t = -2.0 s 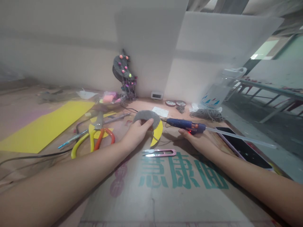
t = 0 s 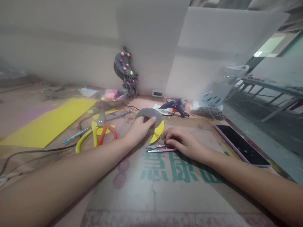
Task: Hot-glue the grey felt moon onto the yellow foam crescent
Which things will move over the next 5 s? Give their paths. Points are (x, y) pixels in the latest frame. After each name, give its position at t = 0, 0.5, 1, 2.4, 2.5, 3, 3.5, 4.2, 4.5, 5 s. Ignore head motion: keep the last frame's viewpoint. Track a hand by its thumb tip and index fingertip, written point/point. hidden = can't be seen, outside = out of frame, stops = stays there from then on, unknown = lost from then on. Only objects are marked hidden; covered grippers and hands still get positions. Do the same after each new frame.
grey and yellow crescent moon: (157, 122) (160, 124) (159, 123) (161, 127) stops
left hand: (157, 117)/(158, 119) (160, 122)/(159, 126) (159, 120)/(160, 121) (162, 124)/(161, 126) (163, 124)/(162, 126) (163, 125)/(161, 127) (163, 125)/(162, 124) (164, 123)/(159, 131) (165, 124)/(160, 132) (166, 125)/(160, 132)
right hand: (167, 140)/(167, 144) (176, 124)/(175, 127) (176, 126)/(174, 123) (170, 129)/(171, 131) (170, 129)/(171, 131) (171, 129)/(171, 131) (176, 123)/(172, 122) (169, 132)/(168, 136) (174, 128)/(177, 126) (171, 130)/(173, 124)

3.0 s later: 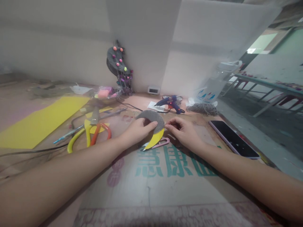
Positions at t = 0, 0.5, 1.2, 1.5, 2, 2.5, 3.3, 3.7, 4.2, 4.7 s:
pink thread snips: (159, 144) (159, 144) (159, 144) (159, 144) (159, 144) (152, 146) (171, 124) (169, 126) (167, 126) (171, 123)
right hand: (165, 125)/(166, 127) (171, 120)/(167, 119) (163, 129)/(163, 133) (168, 124)/(171, 122) (166, 127)/(168, 120) (161, 149)/(157, 142) (171, 127)/(165, 119) (171, 128)/(166, 124) (170, 128)/(167, 123) (173, 126)/(169, 120)

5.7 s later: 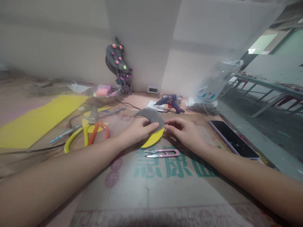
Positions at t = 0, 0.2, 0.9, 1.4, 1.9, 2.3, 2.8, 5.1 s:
left hand: (160, 124)/(152, 130) (160, 124)/(153, 132) (162, 128)/(155, 135) (162, 131)/(161, 125) (159, 124)/(162, 125) (162, 127)/(153, 134) (160, 125)/(154, 133) (159, 123)/(152, 131)
right hand: (165, 127)/(163, 125) (166, 126)/(166, 128) (164, 127)/(167, 132) (167, 122)/(169, 129) stops

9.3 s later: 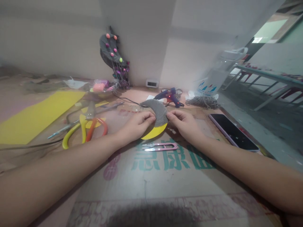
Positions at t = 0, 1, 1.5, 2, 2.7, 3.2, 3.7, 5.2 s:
pink thread snips: (161, 147) (161, 147) (161, 147) (161, 147) (161, 147) (161, 147) (152, 153) (167, 120)
left hand: (156, 117)/(154, 124) (157, 119)/(156, 124) (158, 118)/(151, 125) (156, 117)/(152, 126) (160, 123)/(153, 127) (157, 118)/(149, 125) stops
right hand: (167, 113)/(166, 119) (169, 112)/(167, 119) (165, 118)/(164, 122) (166, 116)/(164, 121) (166, 116)/(165, 121) (166, 128)/(166, 127) (161, 149)/(155, 148) (169, 121)/(165, 118)

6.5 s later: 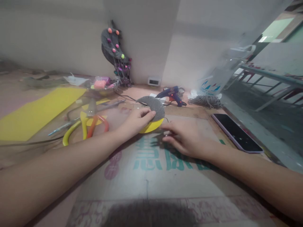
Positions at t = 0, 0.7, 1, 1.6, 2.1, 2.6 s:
pink thread snips: (167, 133) (161, 148) stops
left hand: (156, 113)/(151, 121) (158, 115)/(153, 123) (161, 118)/(152, 124) stops
right hand: (166, 137)/(160, 128) (167, 121)/(165, 122) (168, 120)/(167, 124) (170, 115)/(166, 118) (165, 123)/(166, 124) (166, 120)/(166, 124)

